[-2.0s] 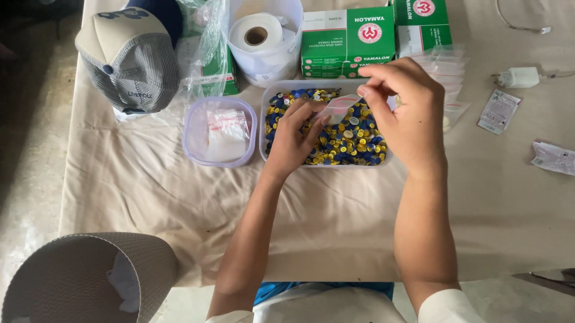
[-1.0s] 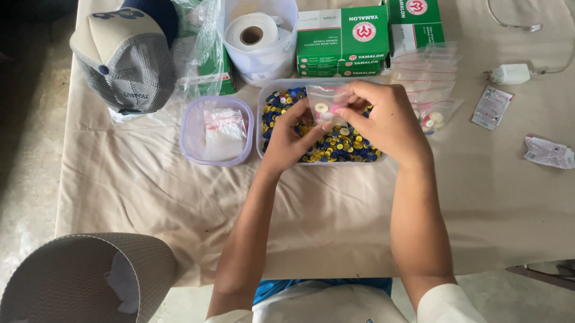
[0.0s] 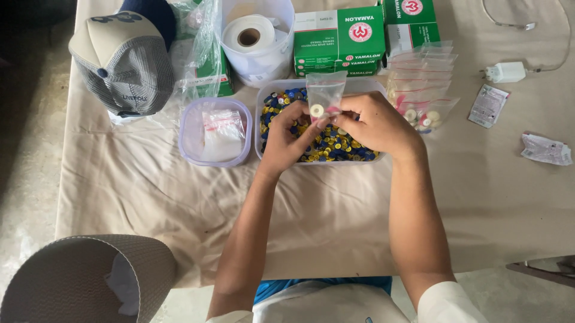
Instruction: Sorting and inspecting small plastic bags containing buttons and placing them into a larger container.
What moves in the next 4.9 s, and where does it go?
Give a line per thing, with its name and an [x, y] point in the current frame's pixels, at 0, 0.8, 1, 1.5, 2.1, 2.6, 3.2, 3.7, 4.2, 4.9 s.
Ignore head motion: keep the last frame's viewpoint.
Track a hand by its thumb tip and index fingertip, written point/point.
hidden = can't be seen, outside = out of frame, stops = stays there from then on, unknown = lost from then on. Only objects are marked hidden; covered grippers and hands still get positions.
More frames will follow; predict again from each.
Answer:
small clear zip bag of buttons: [324, 97] [317, 99] [293, 81] [267, 84] [264, 88] [265, 87] [259, 87] [260, 87] stops
left hand: [326, 120]/[321, 120] [327, 109]/[321, 99] [302, 90]/[297, 87] [274, 95]/[272, 85] [266, 95]/[263, 85] [272, 93]/[268, 83] [265, 93]/[260, 83] [269, 92]/[264, 82] stops
right hand: [336, 116]/[341, 127] [332, 110]/[332, 115] [321, 128]/[322, 99] [333, 112]/[320, 101] [291, 140]/[287, 125] [335, 106]/[325, 98] [290, 145]/[283, 129] [331, 106]/[320, 94] [343, 95]/[327, 84] [350, 119]/[336, 115]

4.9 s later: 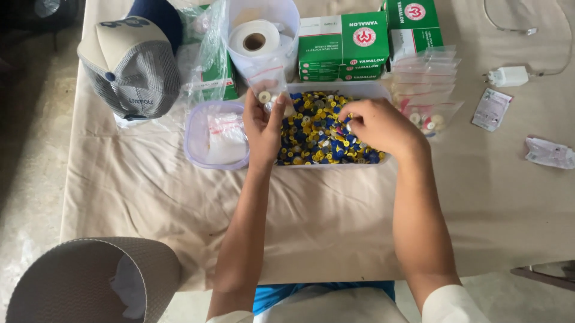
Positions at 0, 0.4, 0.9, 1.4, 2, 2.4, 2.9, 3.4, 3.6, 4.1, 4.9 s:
small clear zip bag of buttons: [270, 86] [270, 87] [270, 88] [275, 89] [314, 109] [316, 107] [313, 104] [308, 100] [306, 98] [297, 102] [304, 101]
cream button: hidden [332, 135] [336, 134] [334, 119] [329, 91] hidden hidden hidden hidden hidden hidden
white button: hidden hidden hidden [338, 142] [338, 142] [338, 142] [338, 142] [338, 142] [339, 140] [348, 99] hidden
left hand: [279, 96]/[272, 81] [280, 95]/[274, 82] [280, 95]/[273, 82] [294, 100]/[282, 84] [320, 121]/[315, 104] [320, 122]/[316, 104] [317, 118]/[313, 103] [310, 115]/[305, 99] [309, 110]/[301, 96] [308, 105]/[305, 109] [304, 102]/[312, 86]
right hand: [356, 121]/[341, 117] [337, 133]/[331, 129] [341, 136]/[339, 134] [337, 107]/[336, 110] [334, 88]/[332, 86] [341, 88]/[332, 86] [351, 91]/[344, 85] [359, 128]/[351, 122] [344, 136]/[344, 133] [351, 103]/[339, 86] [339, 129]/[323, 121]

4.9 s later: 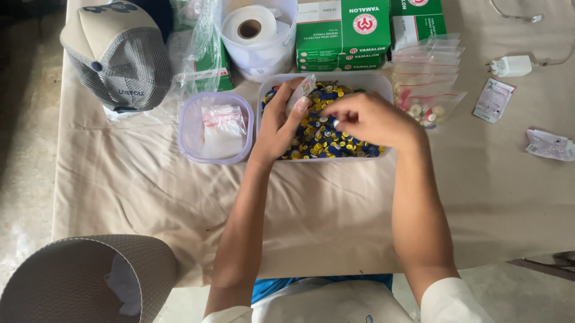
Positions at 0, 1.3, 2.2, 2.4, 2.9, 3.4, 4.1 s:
small clear zip bag of buttons: [302, 93] [316, 109] [316, 114] [316, 112] [294, 101] [315, 93] [308, 89]
white button: hidden [344, 95] [324, 102] hidden hidden hidden hidden
left hand: [302, 94]/[310, 77] [333, 127]/[317, 96] [334, 131]/[316, 105] [333, 128]/[314, 104] [313, 99]/[288, 98] [323, 113]/[305, 103] [322, 108]/[309, 103]
right hand: [338, 122]/[321, 114] [349, 85]/[342, 88] [332, 99]/[323, 102] [338, 90]/[330, 93] [326, 127]/[320, 106] [322, 110]/[332, 112] [331, 112]/[324, 97]

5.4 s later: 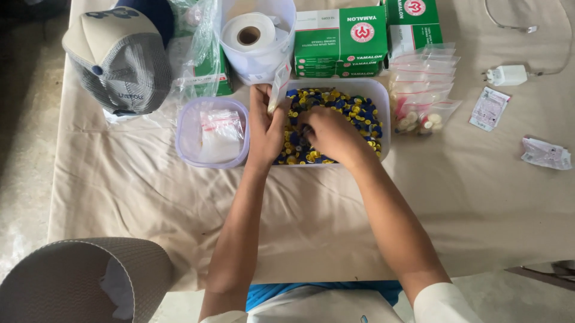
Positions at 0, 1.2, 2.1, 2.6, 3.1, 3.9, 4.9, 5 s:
small clear zip bag of buttons: [279, 87] [263, 87] [273, 90] [274, 90] [283, 92] [267, 95] stops
left hand: [280, 97]/[275, 97] [259, 95]/[273, 87] [282, 99]/[276, 93] [282, 97]/[277, 95] [294, 100]/[285, 88] [271, 99]/[272, 87] stops
right hand: [305, 130]/[298, 120] [329, 115]/[334, 96] [329, 125]/[338, 106] [307, 127]/[292, 106] [327, 103]/[323, 99] [322, 125]/[315, 114] [321, 123]/[322, 110] [326, 119]/[320, 107]

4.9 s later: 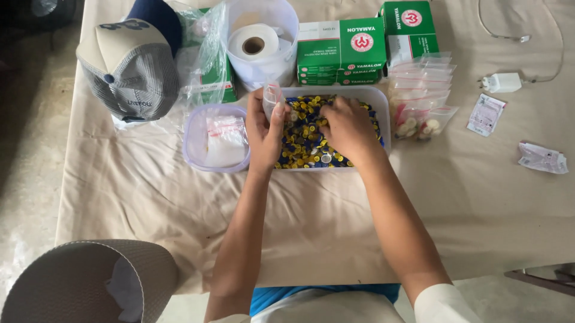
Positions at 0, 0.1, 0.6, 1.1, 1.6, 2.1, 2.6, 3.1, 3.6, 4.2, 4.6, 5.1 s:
small clear zip bag of buttons: [273, 100] [275, 100] [288, 98] [285, 97] [299, 104] [321, 113] [318, 112] [293, 118] [327, 104] [382, 68] [376, 71] [323, 92]
left hand: [277, 104]/[277, 93] [280, 104]/[279, 91] [296, 106]/[290, 92] [293, 101]/[288, 95] [310, 111]/[299, 85] [328, 128]/[314, 102] [328, 126]/[311, 104] [314, 118]/[287, 124] [324, 127]/[310, 122] [337, 128]/[314, 106] [335, 121]/[320, 103] [331, 100]/[328, 88]
right hand: [323, 128]/[324, 115] [328, 124]/[322, 112] [341, 107]/[331, 96] [321, 115]/[309, 104] [341, 91]/[328, 84] [332, 88]/[336, 93] [341, 81]/[332, 86] [301, 144]/[302, 140] [324, 118]/[321, 111] [375, 77]/[378, 74] [369, 79]/[371, 78] [328, 106]/[333, 80]

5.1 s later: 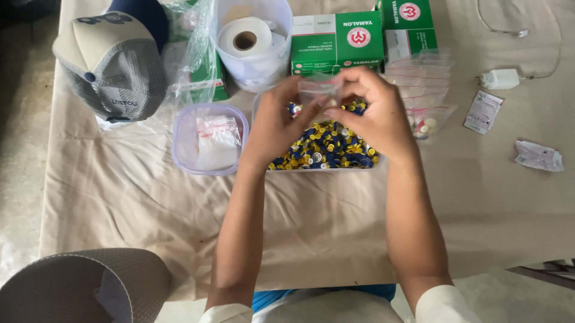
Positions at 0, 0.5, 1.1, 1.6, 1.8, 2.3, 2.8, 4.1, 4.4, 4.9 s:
small clear zip bag of buttons: [320, 95] [249, 74] [273, 69] [294, 75] [300, 80] [318, 102] [341, 111] [304, 66] [288, 61] [285, 61]
pink button: [267, 113] [267, 113] hidden hidden hidden [367, 81] [343, 108] hidden hidden hidden
left hand: [329, 104]/[325, 91] [261, 68]/[269, 74] [278, 75]/[279, 57] [303, 85]/[304, 70] [310, 91]/[308, 75] [340, 112]/[318, 95] [366, 131]/[344, 102] [316, 93]/[300, 95] [302, 82]/[298, 81] [296, 78]/[286, 91]
right hand: [325, 109]/[330, 82] [311, 118]/[303, 121] [309, 111]/[313, 112] [296, 133]/[292, 135] [295, 126]/[297, 129] [375, 75]/[364, 65] [359, 86]/[350, 83] [336, 102]/[334, 91] [308, 113]/[300, 106] [327, 129]/[315, 113]

